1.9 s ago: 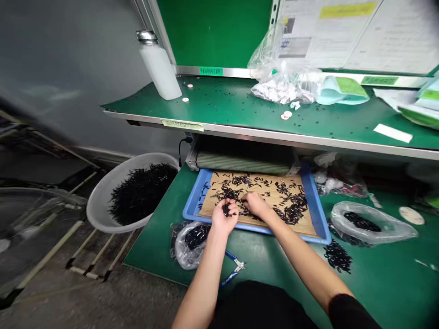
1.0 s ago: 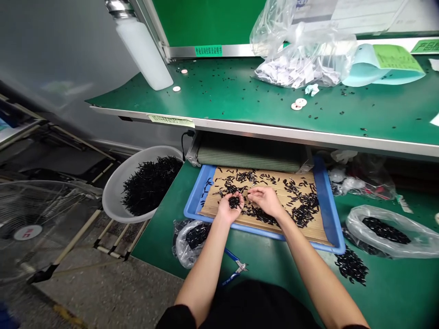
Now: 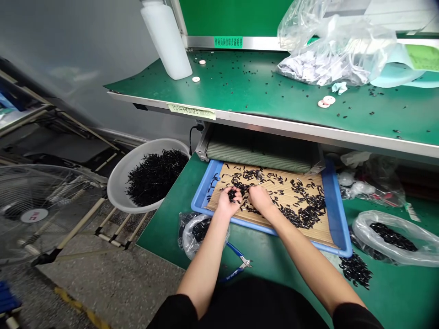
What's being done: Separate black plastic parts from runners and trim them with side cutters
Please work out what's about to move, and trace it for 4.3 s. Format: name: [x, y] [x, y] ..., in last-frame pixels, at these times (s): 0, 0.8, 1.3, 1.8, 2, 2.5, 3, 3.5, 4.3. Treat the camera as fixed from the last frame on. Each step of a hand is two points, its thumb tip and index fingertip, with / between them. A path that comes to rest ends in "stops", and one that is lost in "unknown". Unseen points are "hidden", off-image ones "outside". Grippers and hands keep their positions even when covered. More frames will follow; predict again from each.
handful of small black plastic parts: [232, 196] [241, 196] [244, 196] [243, 197] [244, 199] [244, 199] [243, 198] [241, 195] [190, 220]
left hand: [229, 184]/[235, 184] [240, 184]/[246, 185] [241, 185]/[247, 186] [241, 185]/[247, 186] [243, 187]/[248, 188] [242, 185]/[247, 186] [241, 185]/[246, 185] [242, 184]/[248, 184] [193, 212]/[191, 212]
right hand: [253, 195]/[251, 196] [280, 195]/[277, 198] [261, 194]/[257, 191] [265, 191]/[261, 191] [270, 193]/[266, 195] [248, 195]/[245, 193] [249, 197]/[243, 198] [245, 201]/[245, 204] [225, 186]/[227, 189]

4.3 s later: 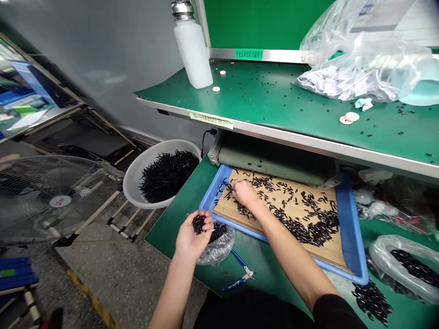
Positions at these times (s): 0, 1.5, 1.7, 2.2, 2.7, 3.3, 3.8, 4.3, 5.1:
handful of small black plastic parts: [199, 223] [221, 220] [220, 220] [226, 214] [224, 203] [235, 191] [239, 194] stops
left hand: [202, 214]/[200, 215] [224, 210]/[222, 211] [223, 211]/[222, 212] [228, 204]/[227, 205] [220, 190]/[226, 190] [230, 180]/[235, 180] [234, 184]/[239, 183] stops
right hand: [234, 192]/[235, 194] [263, 172]/[261, 174] [258, 172]/[260, 174] [252, 175]/[255, 174] [235, 188]/[231, 187] [254, 174]/[250, 179] [264, 164]/[262, 171] [252, 187]/[250, 183] [265, 191]/[263, 189]

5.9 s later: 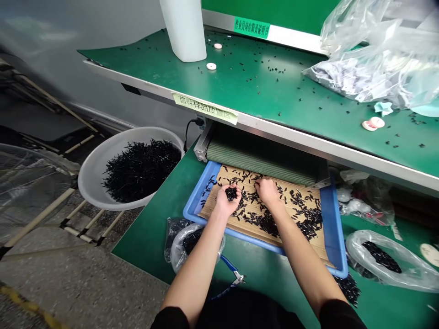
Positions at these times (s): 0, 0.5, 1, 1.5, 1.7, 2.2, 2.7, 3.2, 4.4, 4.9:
right hand: [259, 183]/[256, 184] [254, 186]/[250, 186] [250, 187]/[248, 190] [256, 189]/[253, 190] [248, 194]/[247, 199] [248, 192]/[248, 198] [250, 191]/[248, 195] [250, 201]/[250, 201] [264, 186]/[263, 186] [268, 185]/[264, 191]

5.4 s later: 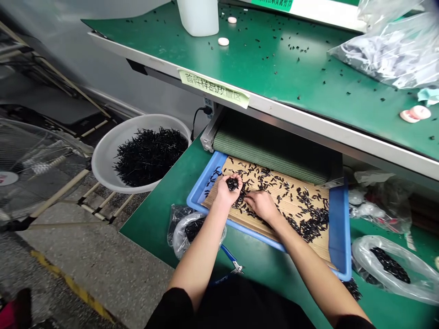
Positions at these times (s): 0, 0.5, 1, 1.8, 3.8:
right hand: [243, 200]/[247, 201] [265, 178]/[263, 184] [274, 175]/[269, 179] [262, 184]/[261, 193] [277, 193]/[275, 201]

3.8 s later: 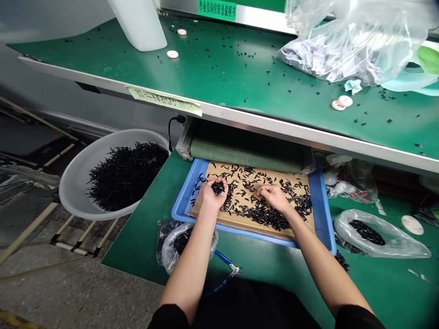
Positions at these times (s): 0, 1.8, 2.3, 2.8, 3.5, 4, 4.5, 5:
right hand: [261, 190]/[261, 197] [236, 204]/[238, 210] [244, 199]/[246, 208] [238, 205]/[241, 208] [237, 206]/[238, 211] [245, 194]/[245, 206] [242, 211]/[238, 212] [266, 194]/[264, 200]

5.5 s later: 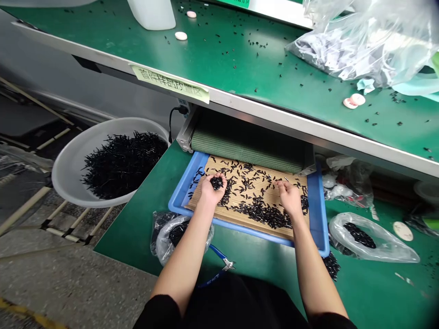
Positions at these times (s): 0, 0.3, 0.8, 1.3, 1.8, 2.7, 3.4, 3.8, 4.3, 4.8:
handful of small black plastic parts: [216, 183] [216, 183] [216, 183] [219, 184] [260, 210] [314, 271] stops
left hand: [210, 171]/[216, 170] [210, 171]/[216, 170] [210, 170]/[216, 170] [214, 171]/[220, 171] [258, 198]/[260, 199] [324, 253]/[327, 256] [335, 285]/[341, 279] [299, 249]/[301, 248] [288, 198]/[287, 196] [285, 195]/[285, 197]
right hand: [278, 182]/[274, 184] [280, 181]/[278, 182] [280, 180]/[275, 188] [265, 191]/[265, 191] [289, 206]/[278, 216] [344, 290]/[339, 271] [327, 247]/[324, 236] [289, 210]/[286, 212] [295, 213]/[289, 211] [290, 206]/[284, 201]

